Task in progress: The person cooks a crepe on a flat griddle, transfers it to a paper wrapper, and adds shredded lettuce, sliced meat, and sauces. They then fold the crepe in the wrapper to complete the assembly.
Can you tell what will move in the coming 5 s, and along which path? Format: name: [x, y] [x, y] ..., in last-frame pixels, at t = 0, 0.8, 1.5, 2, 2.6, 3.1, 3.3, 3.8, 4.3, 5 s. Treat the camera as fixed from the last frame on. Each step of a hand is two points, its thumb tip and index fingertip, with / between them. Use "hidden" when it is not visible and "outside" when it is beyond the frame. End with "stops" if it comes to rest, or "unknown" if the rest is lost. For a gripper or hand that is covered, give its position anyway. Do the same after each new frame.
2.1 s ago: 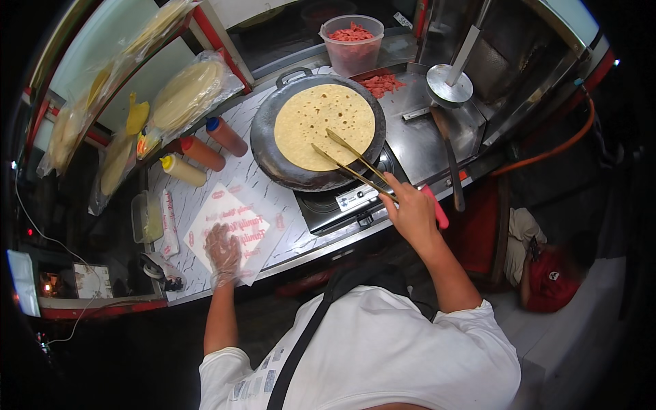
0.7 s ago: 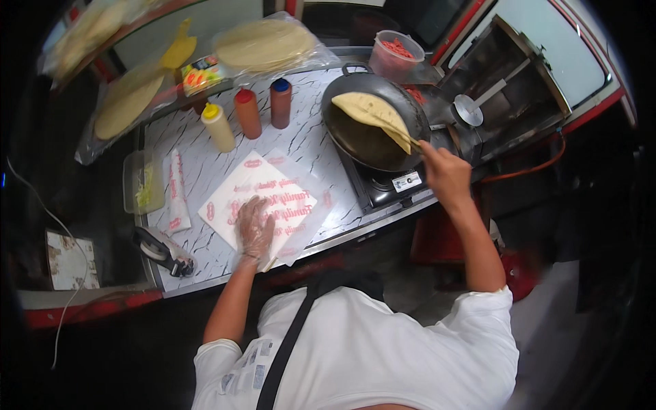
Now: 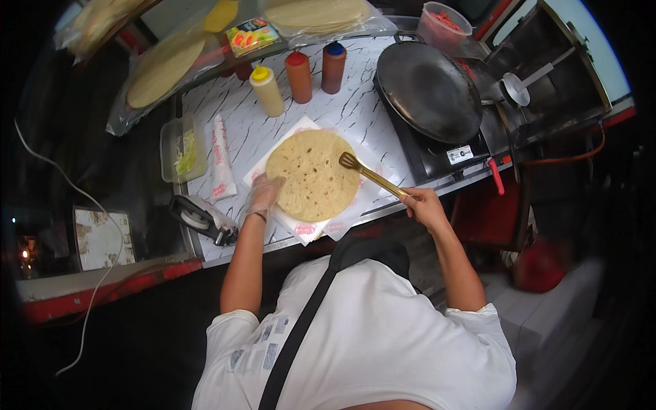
gold metal tongs: [375, 177] [386, 173] [380, 192] [340, 181] [349, 185] stops
small round tortilla: hidden hidden outside outside [425, 109] [459, 65] [446, 81] [431, 93] stops
clear plastic tortilla bag: hidden hidden outside outside [424, 96] [469, 209] [476, 225] [381, 240] hidden hidden
left hand: [283, 179]/[281, 175] outside outside outside [371, 66]/[410, 58] [470, 58]/[466, 60] [447, 89]/[441, 81] [286, 222]/[283, 195] [242, 312]/[247, 291] [195, 164]/[192, 153]
right hand: [400, 198]/[397, 192] [411, 203]/[414, 181] [407, 215]/[407, 192] [363, 200]/[362, 175] [460, 121]/[472, 107] [490, 224]/[492, 223] [489, 234]/[493, 225] [391, 245]/[389, 236] [338, 227]/[341, 224] [396, 220]/[394, 209]

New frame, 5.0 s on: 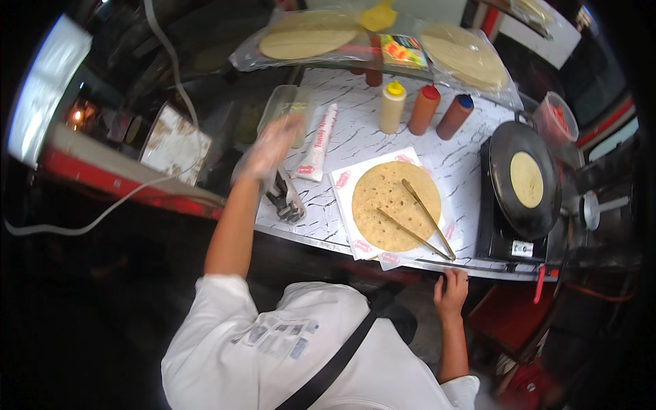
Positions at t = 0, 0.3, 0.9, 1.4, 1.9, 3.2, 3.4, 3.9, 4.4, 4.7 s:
gold metal tongs: [422, 224] [422, 224] [421, 229] [454, 240] [463, 256] [452, 249] [451, 256] [432, 241] [461, 262] [460, 261]
handful of shredded lettuce: hidden hidden hidden [299, 110] [406, 211] [401, 206] stops
left hand: [297, 134]/[299, 124] [295, 132]/[292, 127] [280, 125]/[282, 117] [298, 121]/[301, 111] [398, 219]/[411, 199] [277, 104]/[278, 100] [279, 111]/[282, 101] [375, 211]/[381, 201] [374, 209]/[382, 195] [375, 204]/[383, 192]
right hand: [440, 279]/[444, 269] [439, 259]/[453, 234] [441, 260]/[451, 246] [459, 280]/[473, 263] [467, 287]/[479, 269] [460, 281]/[467, 268] [460, 289]/[469, 273] [448, 271]/[452, 257] [464, 291]/[473, 278] [465, 290]/[472, 277]

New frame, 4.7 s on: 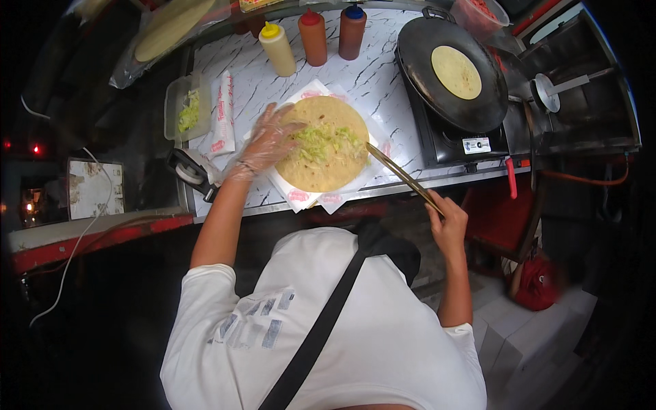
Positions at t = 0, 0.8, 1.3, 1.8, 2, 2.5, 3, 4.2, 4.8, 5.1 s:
gold metal tongs: [405, 178] [381, 168] [398, 175] [392, 172] [387, 167] [388, 174] [521, 99] [512, 74] [476, 84] [361, 161]
pinch of shredded lettuce: hidden hidden [185, 98] [305, 138] [312, 136] [310, 138] hidden hidden hidden hidden
bunch of red meat strips: hidden hidden hidden hidden hidden hidden [505, 65] [508, 58] [428, 56] [319, 157]
left hand: [297, 150]/[302, 135] [194, 111]/[194, 106] [189, 98]/[189, 96] [309, 149]/[312, 136] [315, 160]/[320, 146] [297, 162]/[302, 147] [290, 139]/[286, 132] [283, 164]/[266, 143] [261, 163]/[259, 152] [281, 165]/[279, 153]
right hand: [426, 206]/[428, 190] [413, 200]/[415, 180] [423, 208]/[429, 189] [416, 200]/[419, 180] [415, 196]/[417, 178] [422, 202]/[423, 181] [526, 123]/[526, 124] [519, 97]/[520, 93] [519, 130]/[516, 107] [406, 170]/[395, 152]

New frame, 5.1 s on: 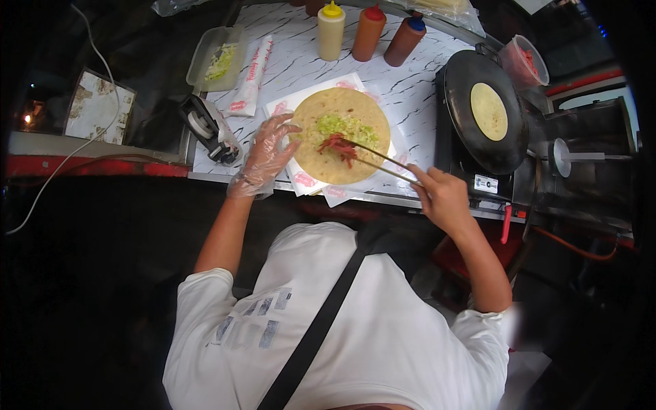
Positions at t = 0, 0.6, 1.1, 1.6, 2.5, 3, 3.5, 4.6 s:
gold metal tongs: [379, 164] [402, 174] [398, 184] [475, 167] [521, 128] [528, 135] [529, 139] [524, 119]
left hand: [297, 144]/[298, 131] [313, 153]/[318, 138] [321, 156]/[323, 142] [292, 145]/[296, 123] [324, 161]/[319, 130] [338, 168]/[331, 137] [345, 167]/[340, 137] [299, 178]/[289, 155]
right hand: [418, 187]/[414, 166] [435, 201]/[434, 185] [427, 215]/[428, 196] [493, 214]/[504, 195] [520, 153]/[521, 150] [523, 160]/[526, 153] [526, 161]/[524, 160] [531, 139]/[527, 138]

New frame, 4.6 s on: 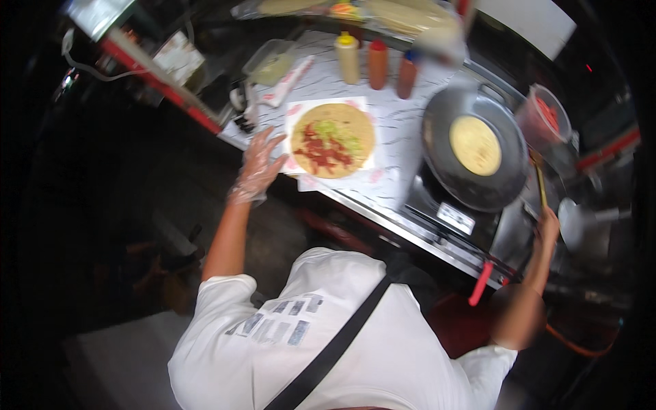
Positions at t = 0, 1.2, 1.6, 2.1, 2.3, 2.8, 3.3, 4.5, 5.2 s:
gold metal tongs: [540, 182] [503, 179] [546, 186] [530, 204] [526, 186] [541, 197] [533, 181] [526, 193] [349, 159]
small bunch of red meat strips: [533, 167] [533, 167] [533, 167] [533, 167] [531, 166] [545, 175] [511, 124] hidden hidden
left hand: [285, 158]/[283, 137] [304, 145]/[311, 131] [319, 148]/[322, 129] [320, 149]/[319, 129] [334, 150]/[335, 130] [291, 157]/[289, 139] [281, 142]/[283, 127] [292, 129]/[295, 118] [299, 152]/[304, 131]
right hand: [544, 206]/[540, 205] [488, 238]/[504, 222] [529, 204]/[535, 200] [527, 221]/[519, 225] [522, 201]/[516, 204] [537, 221]/[537, 218] [537, 239]/[536, 228] [526, 233]/[535, 223] [372, 196]/[373, 177]

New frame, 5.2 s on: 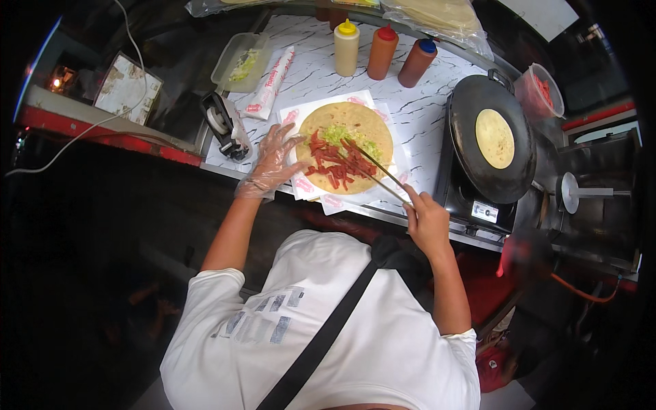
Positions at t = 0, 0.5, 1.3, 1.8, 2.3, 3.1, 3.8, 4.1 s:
gold metal tongs: [379, 173] [524, 217] [512, 176] [541, 246] [536, 220] [530, 227] stops
blue-capped sauce bottle: [417, 63] [417, 63] [417, 63] [417, 63] [417, 63] [385, 104] [417, 122] [412, 103]
left hand: [307, 167]/[307, 141] [304, 160]/[307, 134] [268, 190]/[263, 175] [261, 218]/[258, 221] [233, 232]/[231, 234] [220, 237]/[222, 239] [231, 225]/[231, 222] [233, 252]/[235, 252]
right hand: [408, 206]/[406, 187] [537, 264]/[541, 244] [522, 213]/[529, 197] [536, 265]/[541, 265] [534, 245]/[548, 248] [392, 133]/[425, 114] [411, 123]/[428, 107] [401, 98]/[416, 84]

